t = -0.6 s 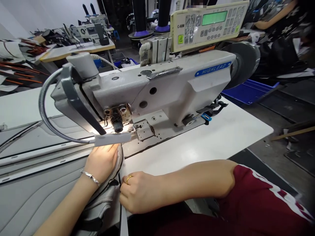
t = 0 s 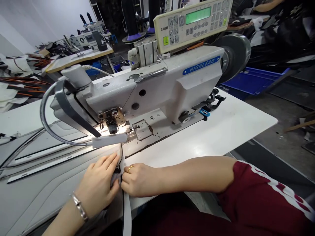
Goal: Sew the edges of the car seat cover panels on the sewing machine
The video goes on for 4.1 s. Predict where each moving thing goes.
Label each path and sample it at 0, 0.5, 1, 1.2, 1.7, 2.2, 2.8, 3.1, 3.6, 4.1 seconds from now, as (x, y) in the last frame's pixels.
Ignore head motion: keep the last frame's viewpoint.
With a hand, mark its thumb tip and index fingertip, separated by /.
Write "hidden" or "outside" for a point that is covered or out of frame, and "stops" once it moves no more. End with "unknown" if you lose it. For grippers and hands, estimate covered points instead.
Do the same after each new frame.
gray car seat cover: (49, 184) (56, 175) (48, 172) (30, 181) (8, 198) outside (30, 181) (42, 179) (51, 176) (50, 185)
white strip with black edge: (127, 210) (126, 207) (126, 201) (123, 204) (124, 217) (124, 217) (127, 215) (126, 210) (126, 202) (127, 201)
left hand: (117, 169)/(122, 156) (117, 157)/(121, 149) (117, 148)/(120, 145) (99, 161)/(111, 148) (61, 162)/(84, 154) (62, 173)/(85, 167) (96, 162)/(115, 148) (98, 161)/(116, 146) (101, 160)/(117, 145) (109, 155)/(116, 149)
right hand: (125, 180)/(130, 184) (126, 177)/(131, 182) (127, 172)/(128, 176) (120, 179)/(115, 177) (104, 192)/(99, 184) (86, 187)/(90, 184) (122, 181)/(127, 184) (123, 176)/(126, 180) (125, 174)/(127, 177) (126, 172)/(128, 175)

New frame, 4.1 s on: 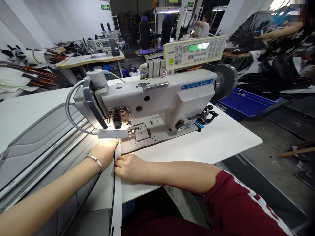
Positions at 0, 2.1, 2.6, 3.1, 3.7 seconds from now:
gray car seat cover: (52, 167) (51, 199) (54, 198) (56, 194) outside
white strip with black edge: (117, 195) hidden outside outside outside
left hand: (108, 150)/(114, 146) (118, 155)/(120, 146) (118, 155)/(119, 145) (118, 151)/(120, 144) (116, 150)/(116, 150)

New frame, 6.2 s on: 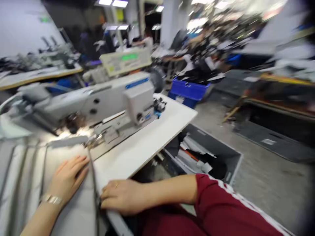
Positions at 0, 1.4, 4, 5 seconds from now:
gray car seat cover: (44, 187) (17, 204) outside (27, 204)
left hand: (86, 170)/(88, 164) (86, 160)/(84, 166) (82, 172)/(82, 165) (84, 198)/(87, 176)
right hand: (106, 212)/(102, 211) (96, 203)/(105, 202) outside (102, 205)/(98, 203)

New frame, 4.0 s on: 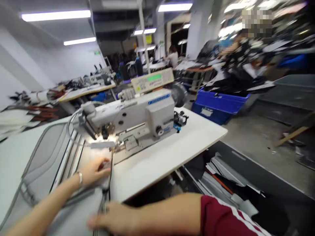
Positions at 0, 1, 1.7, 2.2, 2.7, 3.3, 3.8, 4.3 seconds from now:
gray car seat cover: (62, 180) (74, 185) (71, 183) (74, 178) (72, 180) (74, 177) (75, 174) (73, 174)
left hand: (108, 171)/(108, 165) (107, 195)/(111, 175) (109, 184)/(111, 171) (110, 171)/(110, 162) (110, 161)/(109, 157) (114, 183)/(115, 167) (113, 178)/(114, 163) (114, 176)/(113, 165)
right hand: (81, 219)/(84, 222) (120, 207)/(117, 204) (121, 196)/(119, 193) (117, 181)/(118, 182) (112, 190)/(113, 177) (121, 177)/(119, 180) (121, 174)/(118, 175) (121, 175)/(119, 174)

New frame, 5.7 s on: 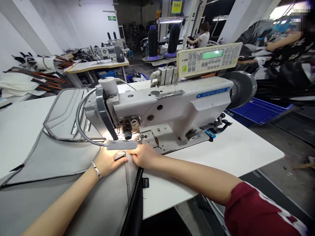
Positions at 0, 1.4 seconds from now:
gray car seat cover: (76, 167) (26, 220)
left hand: (126, 158)/(127, 148) (105, 183)/(107, 174)
right hand: (134, 156)/(126, 156) (134, 146)/(137, 155)

